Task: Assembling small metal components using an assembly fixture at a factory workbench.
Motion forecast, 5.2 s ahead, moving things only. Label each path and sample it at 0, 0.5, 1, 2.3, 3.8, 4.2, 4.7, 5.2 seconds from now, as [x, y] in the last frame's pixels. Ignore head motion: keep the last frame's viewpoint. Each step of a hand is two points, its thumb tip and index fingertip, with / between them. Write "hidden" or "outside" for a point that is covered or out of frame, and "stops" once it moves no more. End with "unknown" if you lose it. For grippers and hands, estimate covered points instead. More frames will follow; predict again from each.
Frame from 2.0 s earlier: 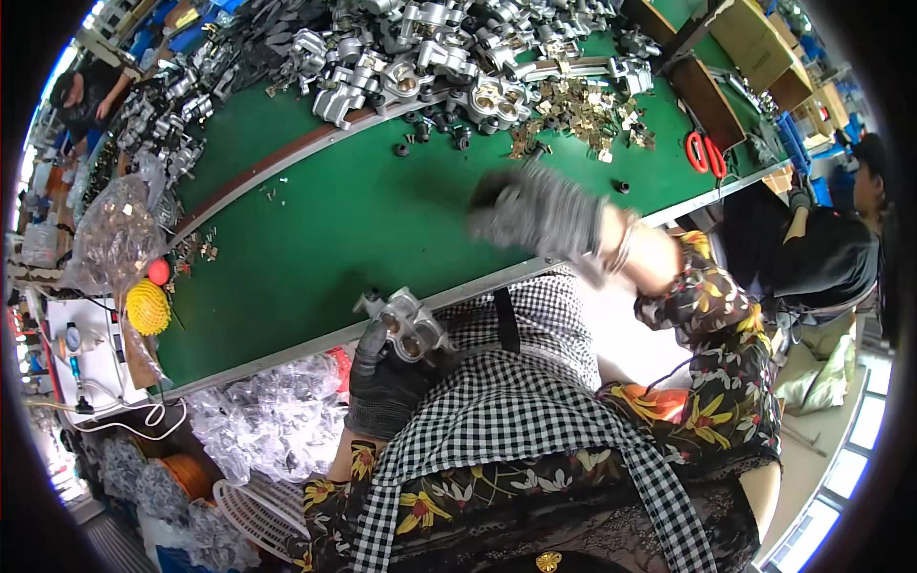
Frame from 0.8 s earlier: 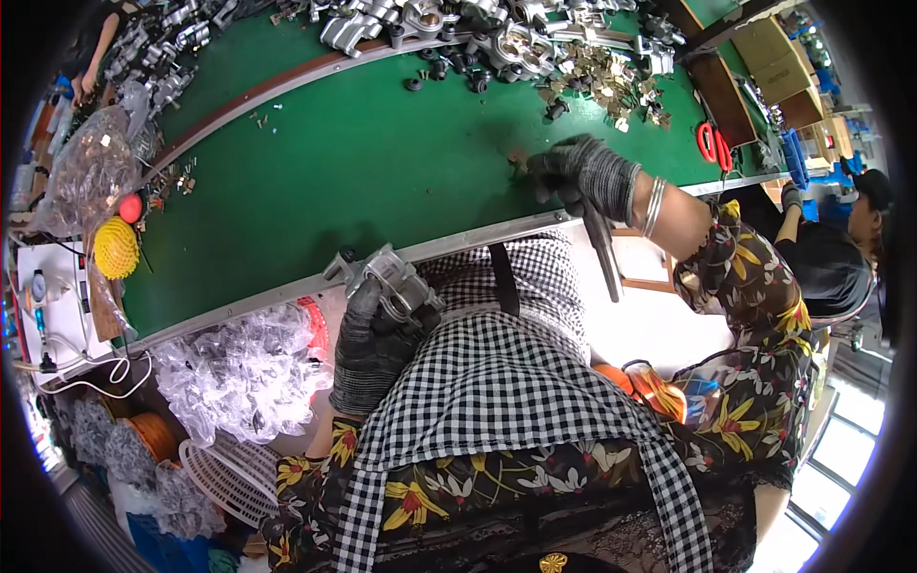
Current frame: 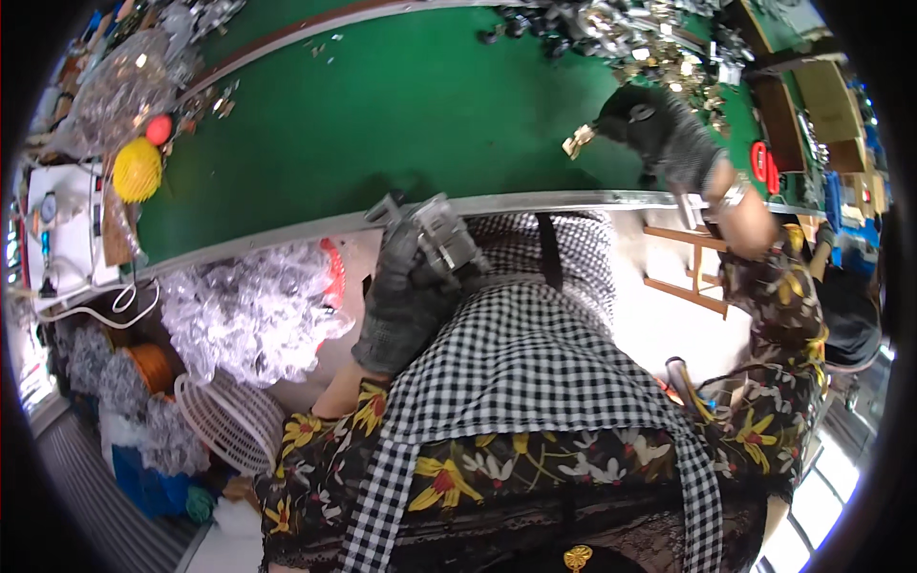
silver brake caliper body: [441, 236] [441, 250] [438, 251] [427, 246] [435, 226] [437, 224] [448, 221] [465, 120]
steel rod punch tool: [683, 205] hidden hidden hidden hidden hidden [546, 137] [691, 124]
small brass spring clip: [577, 140] [451, 249] [447, 240] [436, 244] [444, 212] [447, 212] [455, 218] [467, 119]
left hand: [409, 218]/[444, 219] [420, 221]/[437, 216] [408, 209]/[447, 223] [403, 210]/[436, 216] [384, 195]/[440, 205] [412, 195]/[441, 201] [398, 193]/[446, 202] [422, 55]/[470, 93]
right hand: [598, 131]/[601, 125] [452, 222]/[438, 213] [443, 201]/[436, 204] [417, 205]/[405, 211] [429, 137]/[413, 59] [431, 110]/[368, 48] [488, 95]/[472, 43] [724, 90]/[721, 83]

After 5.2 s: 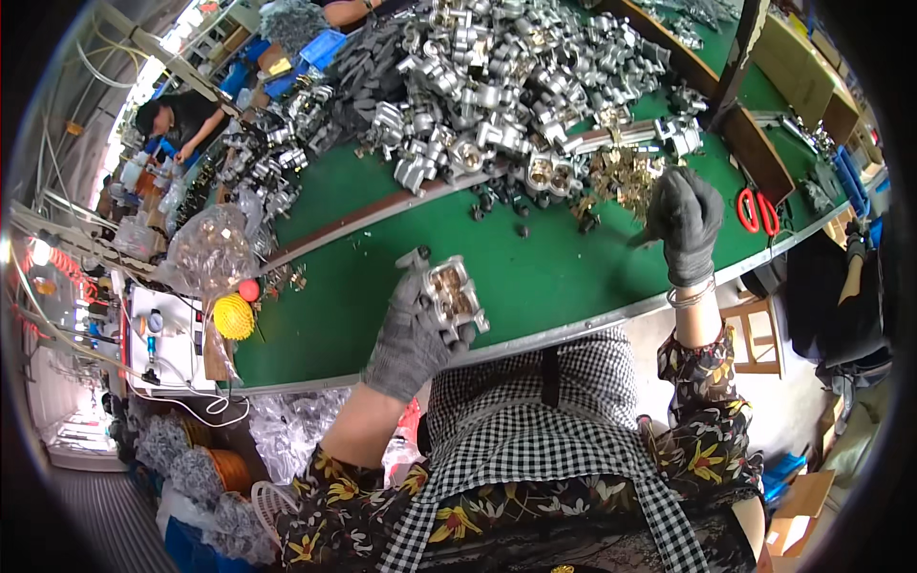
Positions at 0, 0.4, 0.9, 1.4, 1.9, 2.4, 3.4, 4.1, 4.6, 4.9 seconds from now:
silver brake caliper body: [451, 295] [418, 114] hidden hidden hidden hidden hidden hidden hidden hidden
silver brake caliper body: [678, 135] [678, 135] [678, 135] [678, 135] [694, 132] [688, 115] [499, 281] [480, 312] [486, 315] [487, 321]
steel rod punch tool: [643, 236] [617, 272] [633, 266] [642, 279] [642, 287] [648, 287] [590, 347] [683, 309] [721, 291] [716, 300]
small brass spring clip: [453, 294] [420, 110] hidden hidden hidden hidden hidden hidden hidden hidden
left hand: [414, 257]/[456, 272] [390, 79]/[426, 98] [432, 50]/[413, 43] [573, 61]/[569, 35] [689, 162]/[670, 109] [691, 93]/[682, 118] [466, 316]/[485, 289] [440, 286]/[467, 303] [446, 291]/[476, 298] [446, 297]/[477, 304]
right hand: [664, 187]/[666, 179] [661, 205]/[646, 238] [604, 239]/[605, 259] [608, 262]/[619, 268] [615, 261]/[624, 274] [617, 265]/[629, 254] [535, 266]/[517, 255] [661, 206]/[656, 195] [655, 211]/[665, 206] [666, 226]/[671, 231]

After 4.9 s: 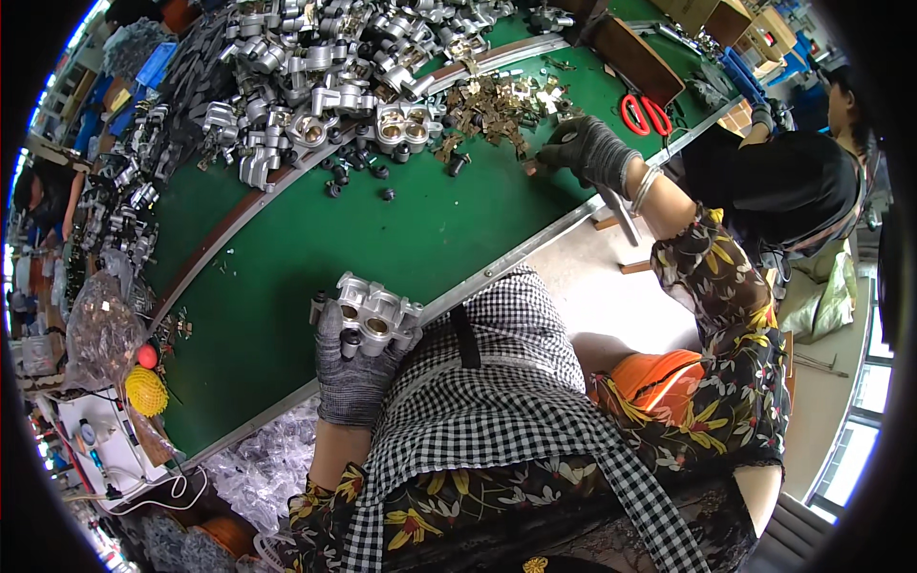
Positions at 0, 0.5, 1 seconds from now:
steel rod punch tool: [620, 215] [575, 198] [514, 178]
small brass spring clip: [533, 168] [500, 193] [467, 210]
left hand: [322, 302]/[358, 298] [330, 305]/[362, 295] [362, 315]/[382, 307]
right hand: [545, 152]/[551, 156] [520, 185]/[511, 172] [489, 199]/[481, 186]

